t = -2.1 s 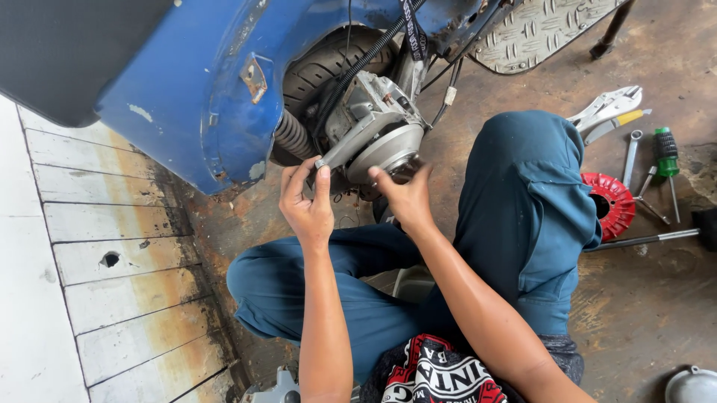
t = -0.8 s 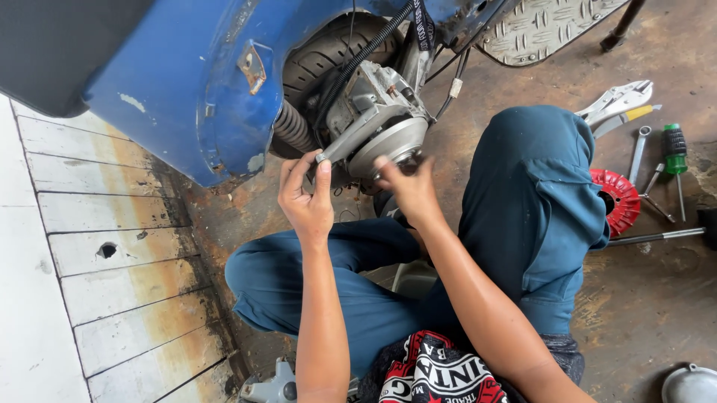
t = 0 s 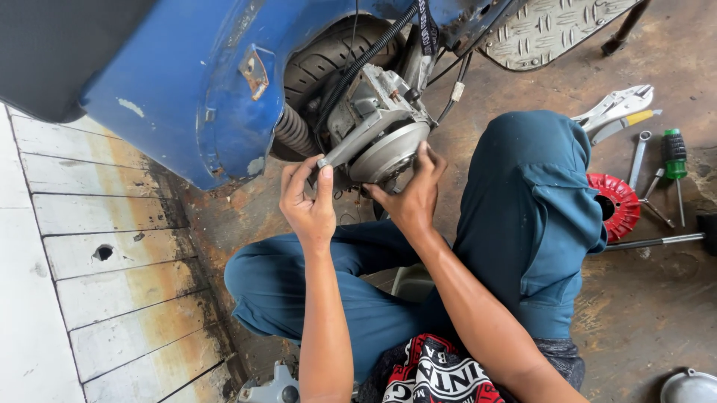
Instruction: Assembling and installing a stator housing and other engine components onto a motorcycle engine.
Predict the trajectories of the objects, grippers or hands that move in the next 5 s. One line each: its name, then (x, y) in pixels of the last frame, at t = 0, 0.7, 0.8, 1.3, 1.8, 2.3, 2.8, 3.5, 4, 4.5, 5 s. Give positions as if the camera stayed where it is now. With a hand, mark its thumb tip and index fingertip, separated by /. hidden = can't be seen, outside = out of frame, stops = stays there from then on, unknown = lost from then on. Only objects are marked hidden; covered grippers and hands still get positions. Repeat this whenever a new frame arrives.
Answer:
round silver stator housing (flywheel): (391, 153) (392, 149) (393, 148) (390, 150) (382, 161) (372, 159) (369, 160) (370, 161) (369, 161) (368, 161) (376, 158)
left hand: (328, 165)/(323, 155) (328, 163)/(324, 153) (328, 164)/(325, 154) (328, 163)/(321, 154) (253, 205)/(259, 193) (281, 202)/(285, 192) (279, 203)/(284, 193) (282, 204)/(289, 195) (278, 207)/(287, 197) (276, 207)/(287, 196) (299, 207)/(319, 203)
right hand: (367, 183)/(428, 140) (393, 152)/(411, 161) (406, 143)/(404, 167) (363, 174)/(419, 150) (400, 136)/(402, 160) (367, 164)/(411, 129) (361, 171)/(408, 137) (362, 170)/(407, 137) (362, 173)/(409, 136) (362, 173)/(408, 136) (361, 176)/(419, 133)

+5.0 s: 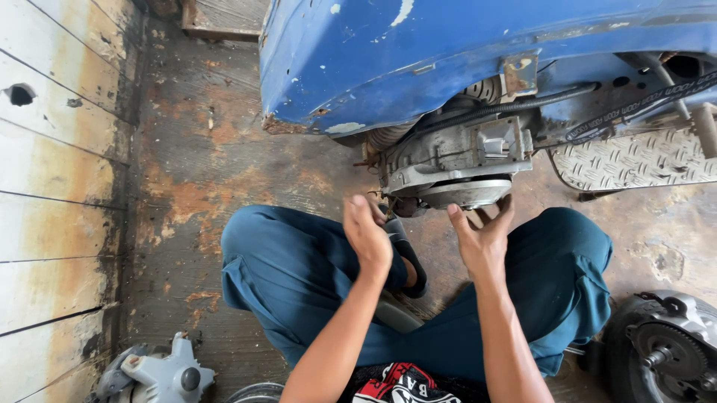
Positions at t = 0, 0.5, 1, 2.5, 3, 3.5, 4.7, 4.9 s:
round silver stator housing (flywheel): (465, 195) (462, 196) (456, 209) (458, 213) (459, 214) (456, 214) (468, 177) (471, 181)
left hand: (361, 195)/(380, 202) (414, 187)/(432, 190) (423, 202)/(433, 197) (441, 199)/(427, 194) (429, 200)/(426, 196) (426, 201)/(426, 195) (433, 171)/(466, 176) (445, 168)/(463, 173)
right hand: (450, 204)/(509, 195) (483, 194)/(497, 197) (492, 194)/(494, 193) (502, 204)/(485, 199) (489, 206)/(509, 198) (478, 206)/(504, 193) (584, 195)/(584, 169) (610, 178)/(603, 153)

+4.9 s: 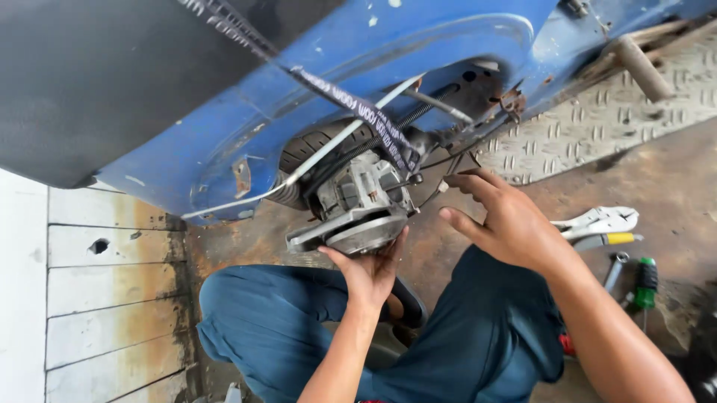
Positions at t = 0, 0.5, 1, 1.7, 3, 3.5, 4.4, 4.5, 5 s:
round silver stator housing (flywheel): (367, 235) (377, 232) (379, 226) (380, 235) (378, 232) (380, 228) (386, 223) (385, 222) (375, 230)
left hand: (314, 241)/(372, 224) (341, 224)/(352, 228) (353, 228)/(347, 230) (343, 248)/(353, 234) (336, 248)/(364, 227) (340, 244)/(365, 220) (380, 231)/(356, 217) (379, 232)/(351, 219) (340, 247)/(374, 240)
right hand: (449, 219)/(447, 187) (433, 223)/(428, 202) (414, 221)/(409, 201) (415, 236)/(408, 224) (407, 231)/(409, 214) (410, 225)/(413, 208) (417, 222)/(420, 204) (417, 226)/(420, 203) (402, 233)/(409, 211)

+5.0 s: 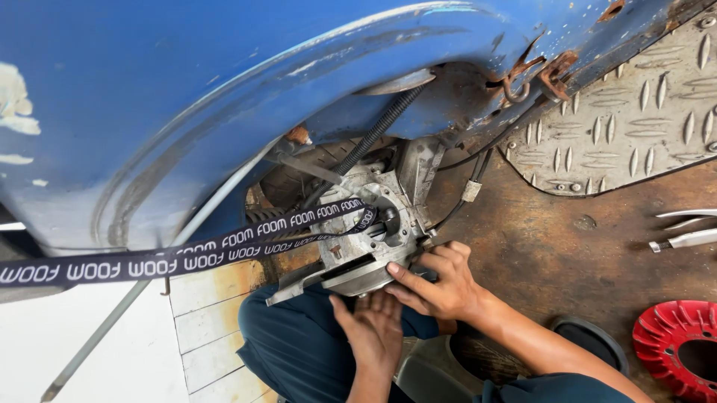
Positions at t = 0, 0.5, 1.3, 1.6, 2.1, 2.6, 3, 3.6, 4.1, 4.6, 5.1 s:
left hand: (330, 299)/(379, 277) (342, 295)/(370, 266) (397, 314)/(345, 292) (398, 313)/(347, 292) (399, 311)/(347, 293) (412, 317)/(367, 291) (437, 322)/(389, 290) (374, 320)/(375, 305) (340, 301)/(385, 268) (355, 289)/(376, 260) (372, 286)/(354, 263)
right hand: (392, 285)/(392, 264) (398, 296)/(396, 262) (395, 293)/(386, 270) (394, 288)/(385, 268) (395, 288)/(387, 268) (413, 284)/(412, 263) (417, 278)/(419, 258) (412, 279)/(408, 259) (409, 286)/(394, 267) (416, 276)/(407, 260) (414, 276)/(406, 259)

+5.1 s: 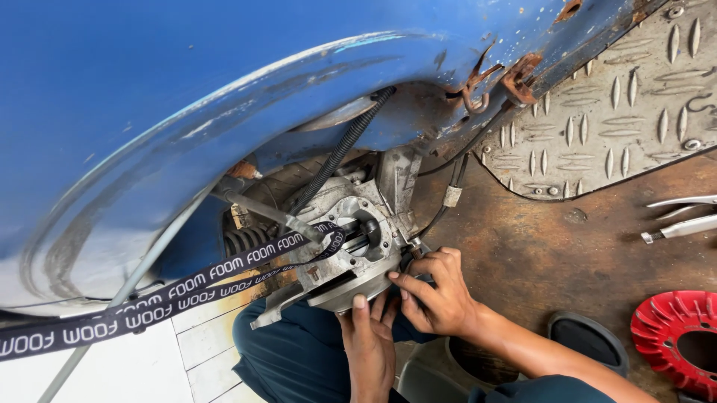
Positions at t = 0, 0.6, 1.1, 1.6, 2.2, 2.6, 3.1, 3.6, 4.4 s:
round silver stator housing (flywheel): (352, 292) (350, 287) (352, 284) (353, 289) (351, 288) (355, 282) (354, 275) (354, 270) (372, 298)
dark steel connecting rod: (369, 227) (369, 227) (369, 227) (369, 227) (359, 232) (358, 226) (349, 229) hidden hidden
left hand: (361, 301)/(344, 276) (433, 323)/(388, 284) (336, 310)/(392, 272) (383, 310)/(348, 286) (387, 318)/(344, 294) (385, 321)/(334, 301) (330, 310)/(362, 278) (332, 293)/(359, 266) (355, 292)/(370, 274)
right hand: (403, 289)/(393, 274) (413, 281)/(404, 264) (417, 281)/(403, 265) (411, 282)/(406, 262) (401, 250)/(378, 236) (388, 240)/(391, 231) (399, 225)/(410, 213) (310, 304)/(311, 270) (398, 247)/(389, 219)

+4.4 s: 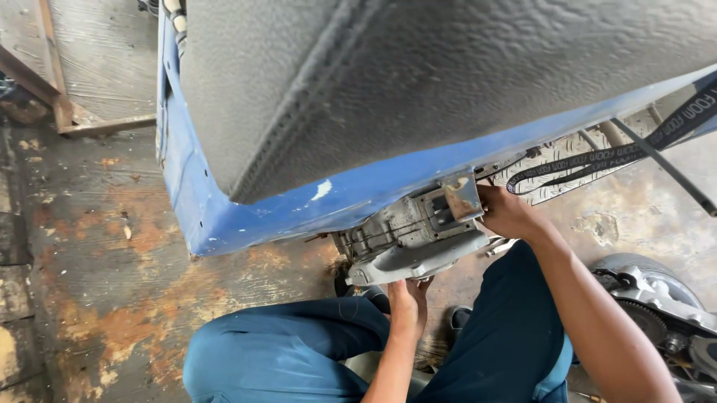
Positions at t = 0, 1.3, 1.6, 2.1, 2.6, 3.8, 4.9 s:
left hand: (399, 272)/(407, 256) (424, 276)/(415, 259) (410, 279)/(417, 268) (410, 281)/(412, 267) (391, 278)/(436, 270) (408, 281)/(406, 266) (392, 277)/(409, 259)
right hand: (484, 215)/(466, 199) (488, 211)/(484, 206) (479, 215)/(475, 208) (461, 212)/(456, 185) (463, 215)/(461, 204) (467, 218)/(466, 195) (464, 190)/(476, 193)

